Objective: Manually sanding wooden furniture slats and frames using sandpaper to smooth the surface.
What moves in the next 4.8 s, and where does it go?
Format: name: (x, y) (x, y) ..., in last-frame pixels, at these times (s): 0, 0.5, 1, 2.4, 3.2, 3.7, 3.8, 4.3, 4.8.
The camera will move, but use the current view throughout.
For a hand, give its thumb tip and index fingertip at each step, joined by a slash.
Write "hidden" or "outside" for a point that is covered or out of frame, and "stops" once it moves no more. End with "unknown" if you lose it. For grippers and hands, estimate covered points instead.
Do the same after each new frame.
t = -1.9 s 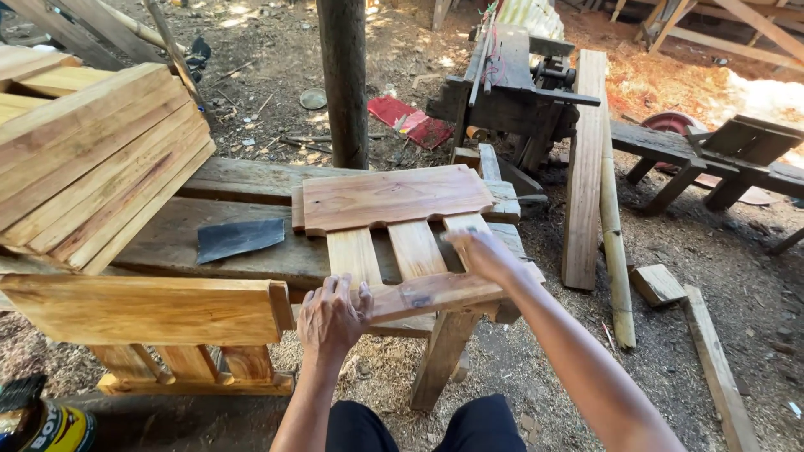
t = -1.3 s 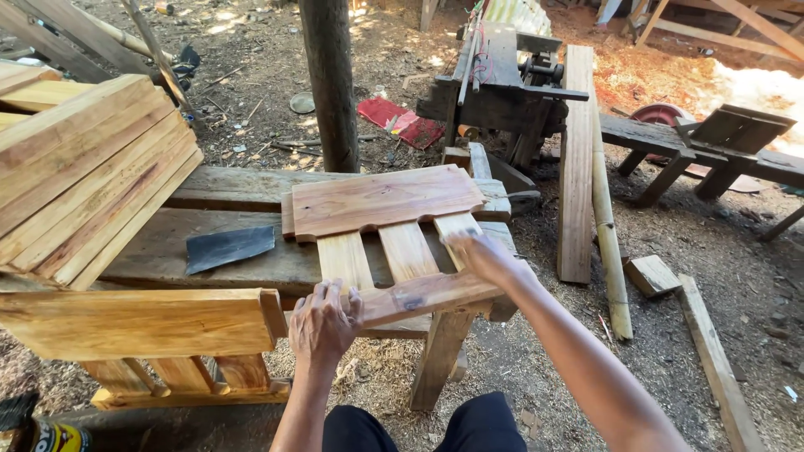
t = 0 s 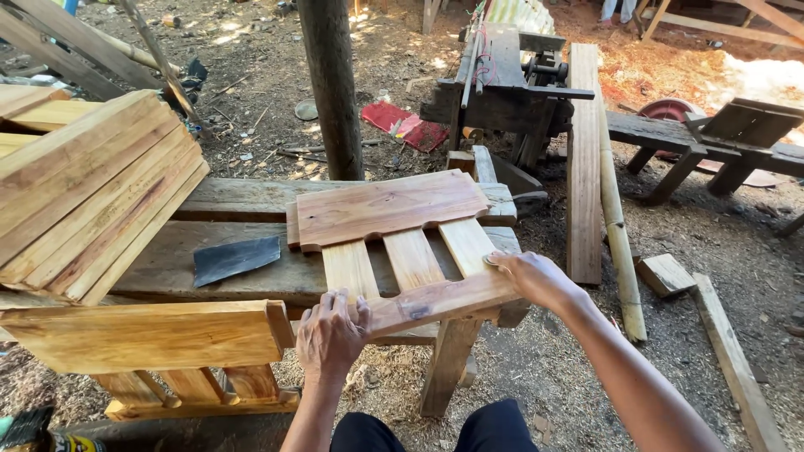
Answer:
small folded sandpaper piece: (494, 260) (471, 249) (449, 225) (359, 248) (374, 277) (359, 259) (365, 273) (353, 274) (343, 249)
left hand: (359, 301)/(341, 294) (355, 297)/(342, 298) (351, 296)/(340, 300) (371, 341)/(354, 315) (364, 341)/(355, 318) (365, 341)/(355, 318) (367, 342)/(357, 318) (365, 342)/(359, 323) (355, 341)/(354, 326)
right hand: (493, 255)/(493, 275) (466, 257)/(459, 252) (456, 239)/(441, 231) (363, 260)/(354, 253) (376, 285)/(360, 276) (348, 268)/(352, 269) (362, 285)/(344, 277) (356, 282)/(342, 274) (348, 267)/(344, 263)

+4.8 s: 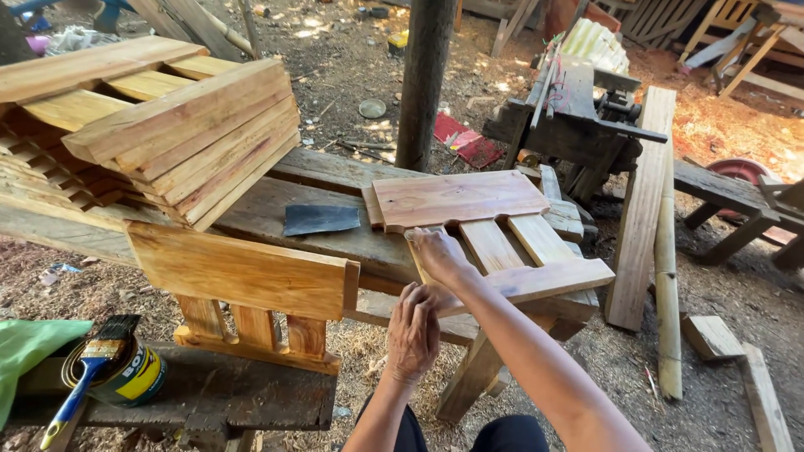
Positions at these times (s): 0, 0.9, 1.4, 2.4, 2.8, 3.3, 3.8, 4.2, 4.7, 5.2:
slatted wooden chair-back frame: (482, 231) (491, 239) (491, 239) (495, 242) (488, 246) (476, 243) stops
small folded sandpaper piece: (418, 234) (316, 251) (342, 269) (357, 263) (427, 279) (435, 285) (437, 279) (431, 240) (431, 235) (420, 245)
left hand: (430, 312)/(431, 299) (241, 288)/(213, 277) (264, 305)/(267, 295) (371, 276)/(346, 243) (439, 288)/(429, 265) (448, 305)/(438, 273) (439, 288)/(437, 267) (437, 252)/(433, 241) (439, 243)/(427, 242) (429, 254)/(422, 248)
right hand: (420, 250)/(416, 247) (306, 265)/(302, 243) (362, 253)/(346, 248) (508, 316)/(520, 271) (481, 312)/(482, 271) (475, 260)/(477, 233) (511, 264)/(521, 240) stops

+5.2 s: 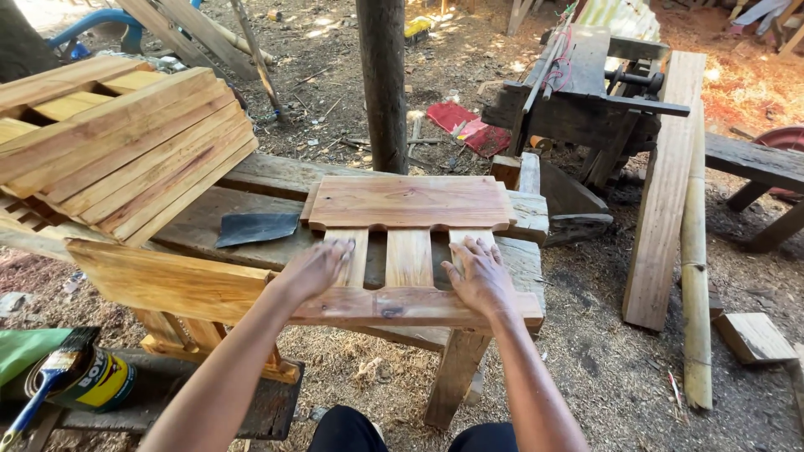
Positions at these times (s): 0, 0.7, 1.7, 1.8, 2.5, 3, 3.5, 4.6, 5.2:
slatted wooden chair-back frame: (410, 240) (406, 240) (407, 238) (407, 237) (404, 238) (402, 240) (404, 240) (395, 243) (434, 283)
small folded sandpaper piece: (342, 247) (329, 235) (356, 246) (359, 232) (344, 255) (337, 240) (335, 238) (250, 318) (233, 272)
left hand: (348, 257)/(349, 250) (337, 241)/(331, 245) (351, 254)/(365, 240) (361, 236)/(362, 233) (354, 265)/(356, 253) (343, 250)/(341, 252) (339, 240)/(336, 243) (242, 326)/(247, 304) (221, 282)/(224, 256)
right hand: (444, 264)/(455, 242) (445, 261)/(457, 243) (447, 259)/(458, 242) (449, 258)/(458, 242) (463, 251)/(463, 256) (462, 251)/(462, 256) (461, 251)/(464, 247) (323, 308)/(329, 306) (469, 385)/(456, 371)

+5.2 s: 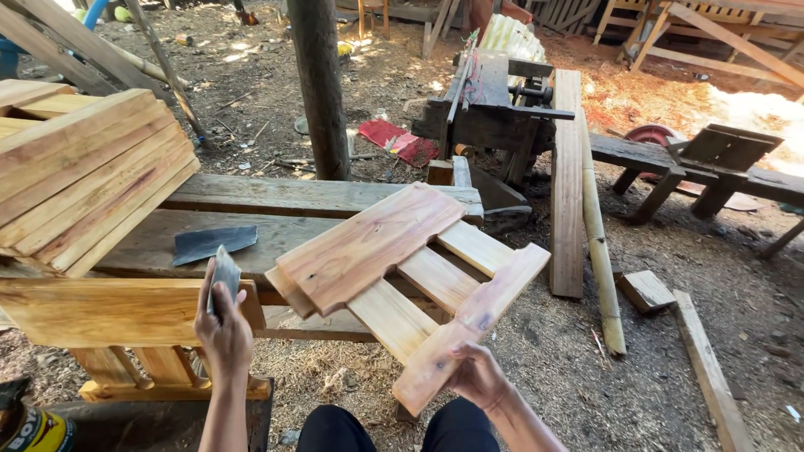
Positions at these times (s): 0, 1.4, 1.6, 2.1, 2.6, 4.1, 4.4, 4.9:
slatted wooden chair-back frame: (412, 269) (392, 260) (396, 260) (389, 280) (399, 267) (401, 258) (400, 261) (410, 255)
small folded sandpaper piece: (225, 276) (308, 365) (316, 371) (273, 340) (244, 284) (259, 313) (277, 327) (335, 248)
left hand: (216, 286)/(213, 262) (306, 365)/(305, 341) (314, 371)/(310, 348) (282, 344)/(273, 313) (252, 296)/(241, 271) (256, 324)/(250, 297) (280, 337)/(276, 310) (336, 250)/(351, 225)
right hand: (456, 350)/(440, 344) (503, 329)/(452, 313) (392, 394)/(384, 368) (438, 393)/(433, 365) (493, 342)/(473, 326) (506, 276)/(506, 278) (484, 262)/(501, 287) (429, 306)/(447, 270)

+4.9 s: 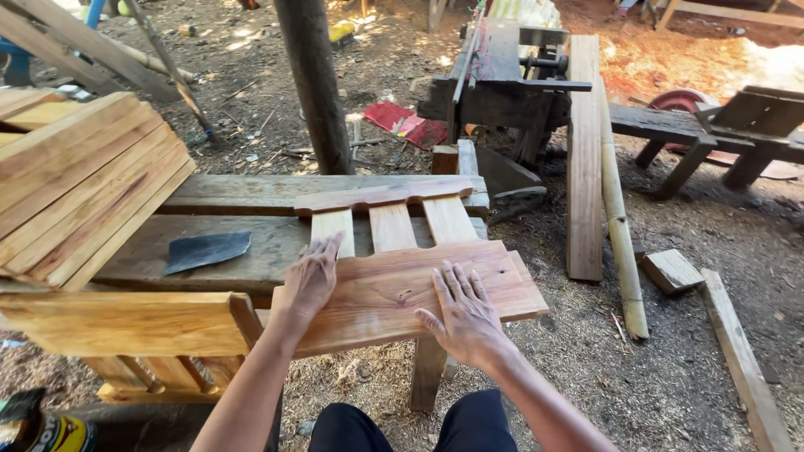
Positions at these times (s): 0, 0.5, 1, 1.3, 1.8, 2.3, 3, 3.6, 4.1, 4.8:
small folded sandpaper piece: (322, 250) (331, 251) (339, 240) (345, 214) (344, 215) (343, 215) (325, 226) (320, 213) (319, 217) (346, 227)
left hand: (323, 253)/(338, 225) (343, 258)/(341, 245) (345, 243)/(345, 238) (355, 217)/(355, 212) (354, 216)/(352, 212) (350, 222)/(352, 216) (336, 218)/(336, 219) (331, 212)/(328, 215) (327, 222)/(326, 217) (354, 231)/(360, 222)
right hand: (420, 311)/(439, 269) (382, 306)/(407, 255) (369, 340)/(394, 255) (377, 354)/(384, 265) (379, 354)/(384, 265) (374, 349)/(383, 263) stops

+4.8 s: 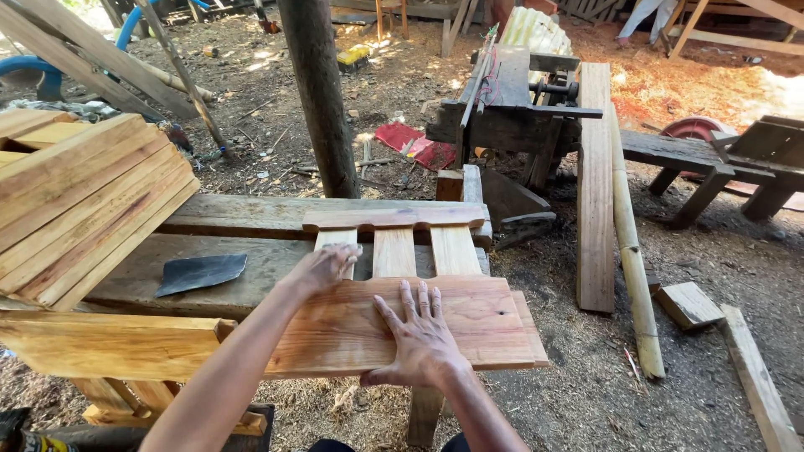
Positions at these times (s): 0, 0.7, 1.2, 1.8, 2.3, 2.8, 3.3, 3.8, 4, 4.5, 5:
small folded sandpaper piece: (345, 254) (345, 239) (338, 240) (324, 241) (316, 237) (326, 238) (341, 243) (343, 249) (347, 239) (393, 259) (386, 261)
left hand: (353, 258)/(360, 248) (355, 242)/(359, 239) (348, 237)/(347, 237) (336, 246)/(334, 248) (331, 241)/(326, 243) (340, 237)/(335, 241) (356, 245)/(351, 246) (355, 254)/(361, 243) (359, 242)/(362, 236) (388, 259)/(405, 254) (384, 263)/(397, 260)
right hand: (363, 388)/(379, 295) (363, 388)/(378, 295) (367, 385)/(381, 297) (363, 383)/(381, 294) (362, 386)/(381, 292) (367, 391)/(383, 299) (370, 392)/(383, 299) (363, 395)/(379, 301) (364, 391)/(381, 296) (364, 385)/(381, 295) (385, 384)/(377, 296)

